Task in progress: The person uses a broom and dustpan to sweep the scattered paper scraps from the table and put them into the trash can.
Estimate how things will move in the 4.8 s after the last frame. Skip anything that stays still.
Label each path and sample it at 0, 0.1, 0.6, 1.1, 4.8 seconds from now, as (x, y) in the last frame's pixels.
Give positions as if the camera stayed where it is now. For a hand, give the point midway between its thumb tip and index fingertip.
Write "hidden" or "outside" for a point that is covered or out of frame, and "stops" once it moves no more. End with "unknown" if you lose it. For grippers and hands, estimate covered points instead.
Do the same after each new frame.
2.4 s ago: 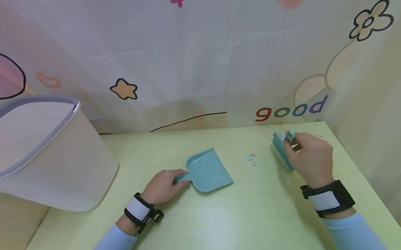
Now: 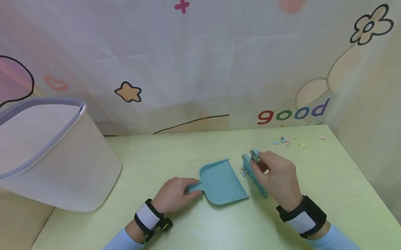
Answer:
small teal hand brush: (254, 172) (249, 174) (248, 163) (246, 175) (289, 178)
small bunch of pastel paper scraps: (243, 172) (236, 175) (219, 185) (219, 185) hidden
right hand: (252, 158) (251, 159) (247, 161) (251, 164) (289, 162)

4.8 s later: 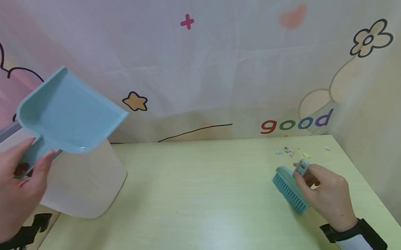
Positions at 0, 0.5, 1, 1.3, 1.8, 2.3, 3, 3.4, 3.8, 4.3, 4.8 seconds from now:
small teal dustpan: hidden (162, 145) (209, 173) (215, 183) (216, 190) (216, 190) (216, 191) (216, 189) (216, 188) (220, 189) (221, 190)
small teal hand brush: (292, 187) (292, 187) (292, 184) (303, 158) (331, 129) (317, 135) (253, 166) (249, 170) (270, 169) (253, 166) (244, 175)
bunch of pink, blue and yellow paper scraps: (291, 152) (291, 152) (291, 152) (291, 152) (291, 152) (291, 152) (262, 169) (245, 179) (244, 179) (244, 179) (213, 190)
right hand: (292, 171) (293, 172) (294, 166) (307, 146) (332, 125) (314, 138) (256, 169) (255, 165) (269, 153) (251, 160) (250, 164)

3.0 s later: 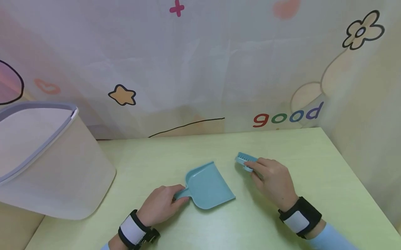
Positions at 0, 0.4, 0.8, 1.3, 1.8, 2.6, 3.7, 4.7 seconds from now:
small teal dustpan: (209, 186) (209, 185) (209, 184) (213, 184) (214, 185) (211, 189) (211, 182) (139, 141)
small teal hand brush: (246, 161) (242, 166) (262, 164) (246, 161) (238, 171) (238, 171) (246, 173) (295, 181)
bunch of pink, blue and yellow paper scraps: (255, 164) (238, 175) (237, 175) (237, 175) (207, 186) (203, 189) (202, 183) (130, 147)
left hand: (190, 194) (190, 193) (193, 187) (196, 186) (197, 187) (193, 191) (192, 184) (123, 158)
right hand: (249, 164) (248, 160) (262, 148) (244, 155) (243, 159) (234, 166) (251, 152) (297, 160)

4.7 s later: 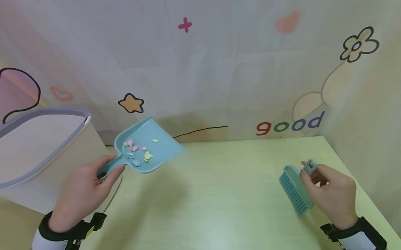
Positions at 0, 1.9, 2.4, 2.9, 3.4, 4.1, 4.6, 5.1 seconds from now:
small teal dustpan: (147, 146) hidden hidden hidden (172, 166) (212, 192) (219, 195) (220, 199)
small teal hand brush: (298, 187) (303, 190) (303, 190) (303, 191) (302, 190) (302, 191) (261, 180) (233, 191)
right hand: (299, 166) (303, 169) (303, 169) (302, 169) (303, 169) (301, 170) (261, 178) (224, 197)

